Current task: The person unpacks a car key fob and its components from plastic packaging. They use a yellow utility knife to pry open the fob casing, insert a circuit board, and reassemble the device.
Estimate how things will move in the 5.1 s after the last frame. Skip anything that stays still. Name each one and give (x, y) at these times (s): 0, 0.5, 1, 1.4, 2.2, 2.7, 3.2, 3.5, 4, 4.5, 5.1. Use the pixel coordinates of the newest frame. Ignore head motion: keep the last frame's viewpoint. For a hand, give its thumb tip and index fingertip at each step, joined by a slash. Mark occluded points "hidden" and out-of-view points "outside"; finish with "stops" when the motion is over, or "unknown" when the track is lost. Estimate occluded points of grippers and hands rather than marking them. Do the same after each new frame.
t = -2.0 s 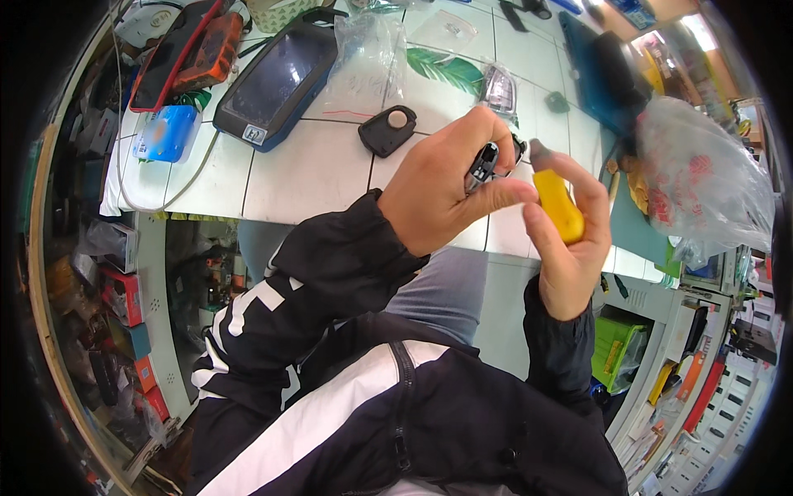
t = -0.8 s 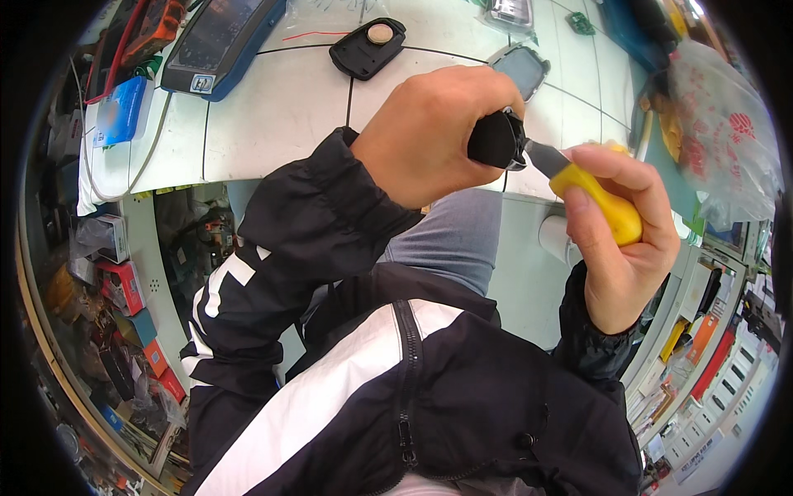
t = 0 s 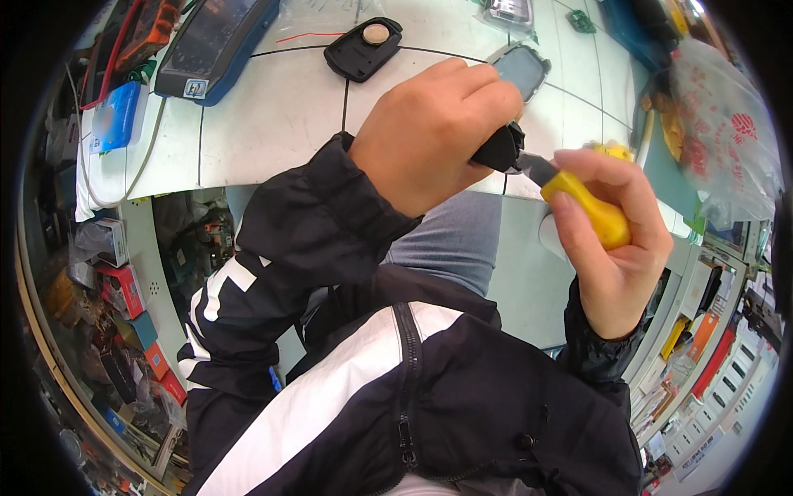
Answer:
yellow-handled pry knife: (579, 202) (577, 198) (567, 172) (541, 105) outside (600, 114) (595, 143) (595, 140) (606, 127) (577, 100) (577, 100)
black key fob cover with logo: (494, 149) (498, 156) (475, 133) (450, 102) (314, 95) (375, 99) (391, 142) (351, 149) (360, 122) (373, 124) (430, 147)
black plastic inner fob tray: (515, 146) (517, 149) (502, 132) (492, 105) (447, 25) (435, 22) stops
yellow cleaning cloth: (670, 124) (670, 124) (670, 124) (670, 124) (670, 124) (670, 124) (670, 124) (670, 124) (670, 124) (670, 124) (656, 110)
left hand: (486, 147)/(499, 121) (483, 144)/(497, 120) (498, 189)/(509, 111) (512, 162)/(508, 79) (352, 103)/(355, 53) (415, 162)/(403, 38) (421, 202)/(410, 74) (281, 81)/(405, 112) (283, 82)/(397, 72) (317, 80)/(386, 62) (398, 93)/(453, 87)
right hand: (559, 198)/(569, 168) (549, 192)/(564, 171) (545, 172)/(552, 140) (522, 113)/(521, 82) outside (620, 104)/(614, 88) (616, 142)/(616, 125) (615, 139)/(614, 122) (605, 137)/(609, 113) (599, 178)/(617, 151) (672, 120)/(674, 115)

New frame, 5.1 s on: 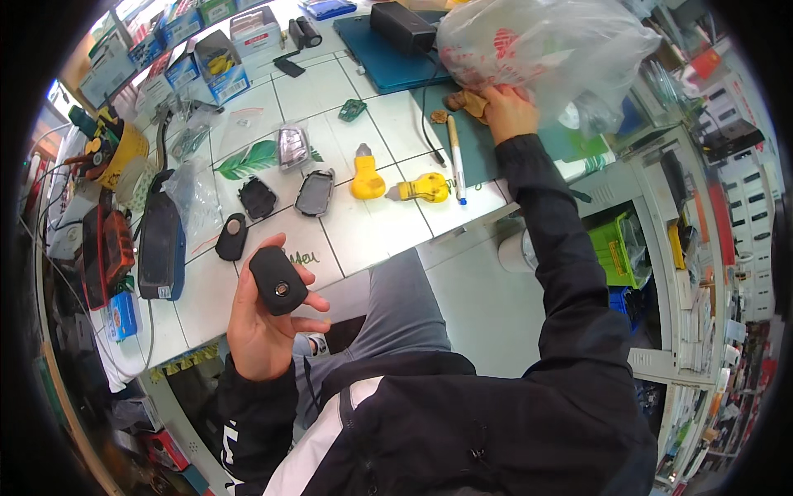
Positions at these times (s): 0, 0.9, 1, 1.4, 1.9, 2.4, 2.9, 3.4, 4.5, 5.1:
black key fob cover with logo: (278, 280) (351, 337) (345, 328) (334, 344) (329, 343) (279, 330) (272, 302) (250, 282) (290, 269) hidden
yellow cleaning cloth: (471, 104) (359, 317) (359, 304) (369, 295) (348, 301) (334, 329) (474, 121) (427, 112) stops
green circuit board: (352, 110) (352, 110) (352, 110) (352, 110) (352, 110) (352, 110) (352, 110) (358, 103) (330, 270) (347, 186)
left hand: (240, 266)/(277, 237) (320, 306)/(359, 294) (315, 315)/(352, 299) (289, 320)/(332, 306) (296, 322)/(330, 307) (239, 328)/(285, 301) (224, 293)/(276, 257) (218, 252)/(256, 249) (309, 260)/(312, 258) (331, 228)/(299, 200)
right hand: (487, 98)/(486, 93) (344, 291)/(352, 283) (345, 280)/(350, 269) (345, 270)/(350, 229) (322, 309)/(320, 293) (321, 338)/(320, 320) (483, 97)/(490, 71) (353, 112)/(351, 94) (343, 271)/(326, 243) (351, 171)/(332, 163)

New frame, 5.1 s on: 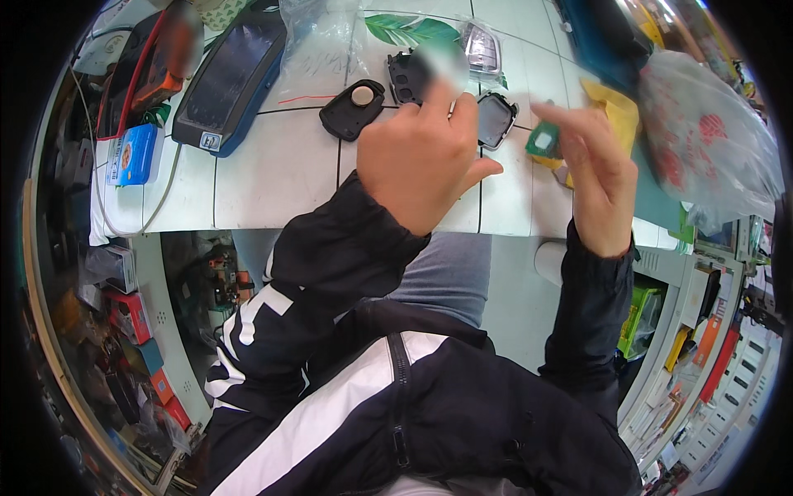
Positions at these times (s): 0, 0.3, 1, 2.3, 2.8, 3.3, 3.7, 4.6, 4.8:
green circuit board: (543, 140) (493, 120) (479, 143) (471, 148) (469, 154) (468, 153) (469, 153) (463, 153) (462, 153)
silver-edged key fob shell: (492, 120) (488, 124) (474, 147) (463, 156) stops
left hand: (477, 163)/(463, 111) (469, 150)/(451, 113) (443, 171)/(457, 121) (432, 174)/(458, 110) stops
right hand: (560, 131)/(546, 107) (506, 102)/(498, 97) (492, 120)/(483, 118) (480, 159)/(482, 140) (471, 160)/(473, 143) (470, 161)/(471, 144) (468, 161)/(470, 144) (474, 157)/(473, 140) (470, 155)/(472, 138)

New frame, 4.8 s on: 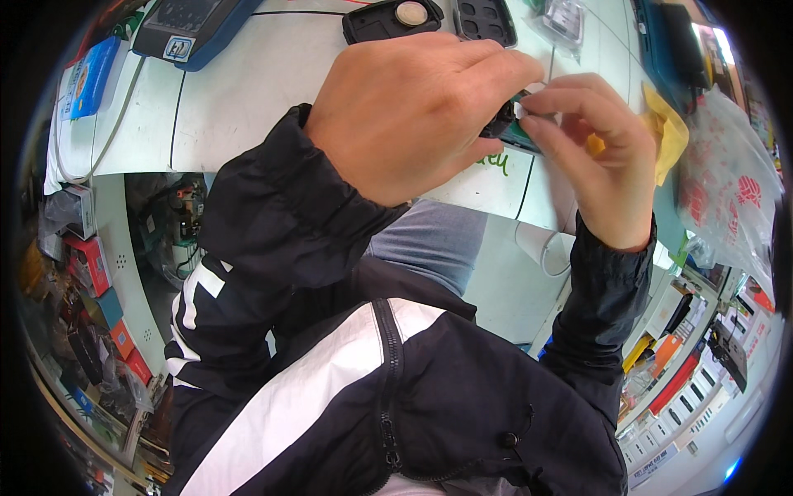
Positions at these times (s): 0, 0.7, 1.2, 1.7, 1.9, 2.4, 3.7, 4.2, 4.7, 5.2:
black key fob cover with logo: (496, 124) (495, 123) (494, 125) (464, 126) (463, 124) (461, 125) (461, 132) (435, 85) (414, 62) (494, 213)
left hand: (478, 136)/(529, 77) (478, 139)/(528, 73) (481, 140)/(531, 76) (466, 132)/(519, 107) (466, 129)/(521, 103) (466, 135)/(511, 93) (469, 136)/(489, 114) (491, 141)/(492, 64) outside/(485, 15) (497, 245)/(525, 134)
right hand: (529, 125)/(537, 107) (525, 128)/(539, 113) (525, 130)/(536, 114) (565, 181)/(569, 157) (549, 173)/(557, 141) (548, 166)/(556, 137) (544, 175)/(549, 144) (557, 176)/(581, 137) (535, 173)/(574, 109) (475, 267)/(513, 181)

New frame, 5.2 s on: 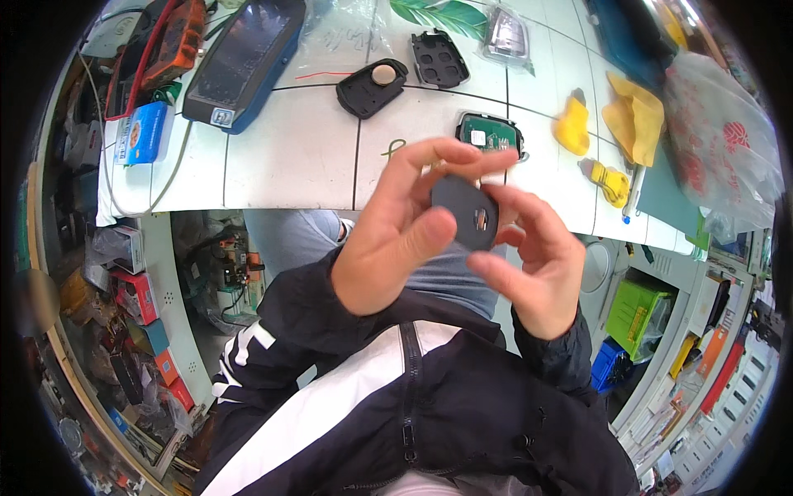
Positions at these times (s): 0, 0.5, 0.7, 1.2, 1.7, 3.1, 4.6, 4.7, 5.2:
black key fob cover with logo: (465, 212) (555, 186) (557, 182) (559, 152) (497, 122) (467, 174) (497, 194) (499, 191) (503, 161)
green circuit board: (489, 135) (489, 135) (500, 128) (488, 99) hidden hidden hidden hidden hidden
silver-edged key fob shell: (491, 136) (491, 136) (497, 128) (487, 100) (464, 95) (469, 149) (513, 177) (514, 176) (498, 137)
left hand: (440, 220)/(474, 146) (476, 169)/(511, 87) (478, 150)/(503, 93) (472, 97)/(482, 78) (475, 105)/(488, 70) (470, 179)/(459, 120) (525, 209)/(512, 153) (526, 202)/(516, 152) (504, 191)/(493, 141)
right hand: (467, 264)/(487, 188) (540, 223)/(574, 181) (544, 217)/(576, 176) (547, 191)/(573, 149) (488, 172)/(539, 116) (491, 201)/(510, 161) (545, 209)/(535, 153) (542, 208)/(536, 155) (533, 181)/(526, 142)

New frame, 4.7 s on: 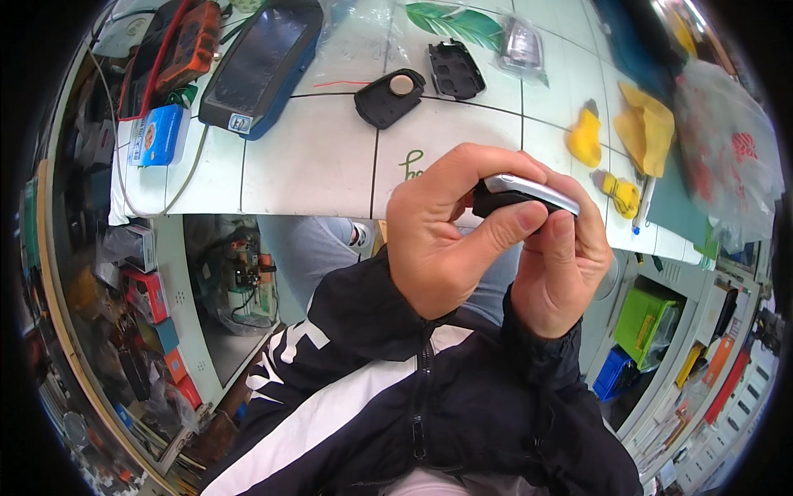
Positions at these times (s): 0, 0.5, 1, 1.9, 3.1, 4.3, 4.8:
black key fob cover with logo: (514, 206) (518, 175) (538, 185) (535, 194) (549, 163) (487, 199) (489, 203)
silver-edged key fob shell: (529, 191) (514, 151) (524, 169) (535, 177) (551, 188) (493, 184) (499, 184)
left hand: (540, 217)/(532, 169) (519, 205)/(509, 155) (532, 213)/(523, 190) (532, 212)/(531, 165) (523, 130)/(550, 127) (497, 218)/(488, 169) (511, 211)/(502, 170)
right hand: (555, 223)/(550, 171) (546, 195)/(540, 157) (565, 188)/(559, 148) (568, 198)/(557, 155) (581, 191)/(586, 118) (504, 215)/(520, 172) (521, 216)/(526, 178)

